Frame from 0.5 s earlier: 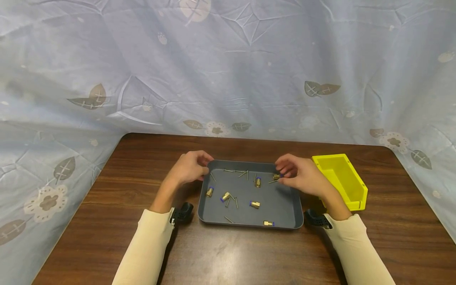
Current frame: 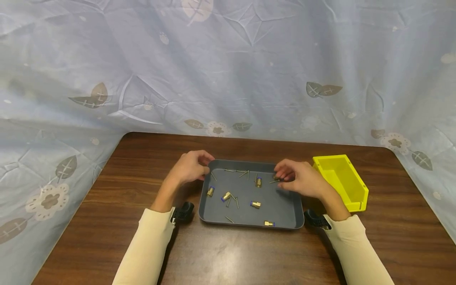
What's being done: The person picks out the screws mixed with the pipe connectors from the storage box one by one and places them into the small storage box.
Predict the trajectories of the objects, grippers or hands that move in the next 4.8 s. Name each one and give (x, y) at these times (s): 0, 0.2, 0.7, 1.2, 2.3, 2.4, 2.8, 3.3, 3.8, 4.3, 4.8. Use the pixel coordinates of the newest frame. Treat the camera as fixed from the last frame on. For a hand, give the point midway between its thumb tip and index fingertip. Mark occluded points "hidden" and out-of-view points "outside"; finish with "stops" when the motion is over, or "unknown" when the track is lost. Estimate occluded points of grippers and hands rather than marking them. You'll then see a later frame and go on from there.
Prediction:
right hand: (268, 177) (268, 178) (270, 181) (268, 179) (262, 183) (262, 183) (264, 186) (263, 184) (264, 181) (268, 178) (274, 175)

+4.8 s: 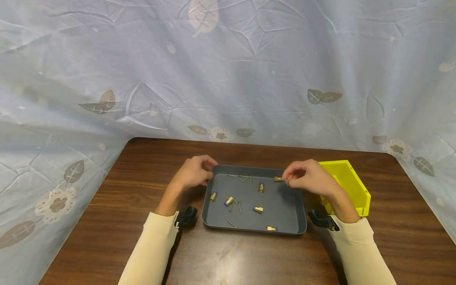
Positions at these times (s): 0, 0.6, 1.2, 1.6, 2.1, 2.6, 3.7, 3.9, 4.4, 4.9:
thin brass screw: (283, 180) (302, 172) (325, 170) (330, 174) (327, 177) (327, 177) hidden hidden hidden hidden
right hand: (277, 179) (296, 173) (316, 169) (321, 171) (317, 174) (317, 173) (297, 167) (292, 168) (277, 172) (266, 175)

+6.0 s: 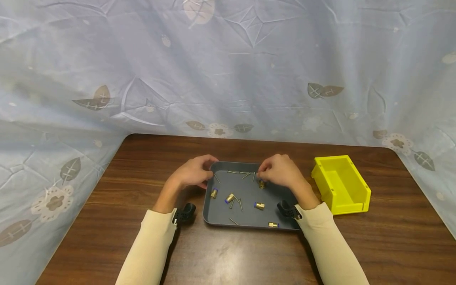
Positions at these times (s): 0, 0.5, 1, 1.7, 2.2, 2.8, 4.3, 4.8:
thin brass screw: (254, 177) (254, 177) (254, 177) (254, 177) (254, 176) (254, 177) (264, 171) (288, 164)
right hand: (250, 173) (249, 179) (249, 179) (249, 179) (249, 179) (250, 179) (260, 173) (284, 166)

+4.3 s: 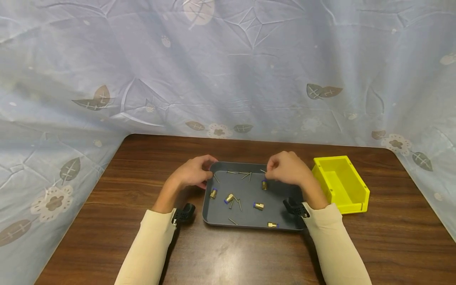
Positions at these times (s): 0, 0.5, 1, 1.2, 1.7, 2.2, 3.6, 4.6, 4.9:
thin brass screw: (263, 171) (287, 165) (312, 160) (322, 163) (332, 165) (329, 167) hidden hidden hidden
right hand: (260, 173) (283, 166) (306, 163) (315, 162) (324, 164) (322, 165) (317, 156) (278, 163) (266, 165)

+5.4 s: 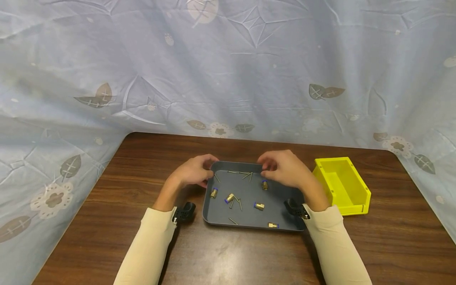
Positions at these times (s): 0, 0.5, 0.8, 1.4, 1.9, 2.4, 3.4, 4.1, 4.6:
thin brass screw: (251, 176) (251, 176) (251, 176) (251, 177) (253, 183) (254, 184) (259, 173) (275, 168) (287, 164)
right hand: (253, 168) (244, 171) (243, 174) (245, 175) (248, 179) (250, 181) (257, 173) (272, 168) (283, 165)

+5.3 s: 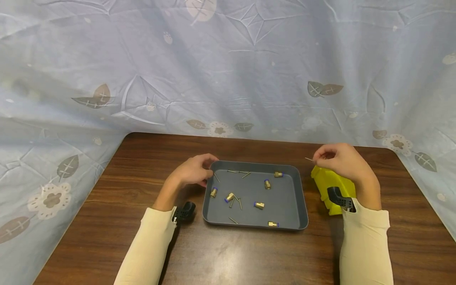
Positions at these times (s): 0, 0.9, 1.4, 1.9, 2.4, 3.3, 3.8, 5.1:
thin brass screw: (309, 159) (331, 167) (331, 169) (327, 170) (326, 170) hidden hidden hidden
right hand: (304, 161) (323, 165) (323, 168) (319, 169) (317, 171) (307, 160) (285, 163) (256, 166)

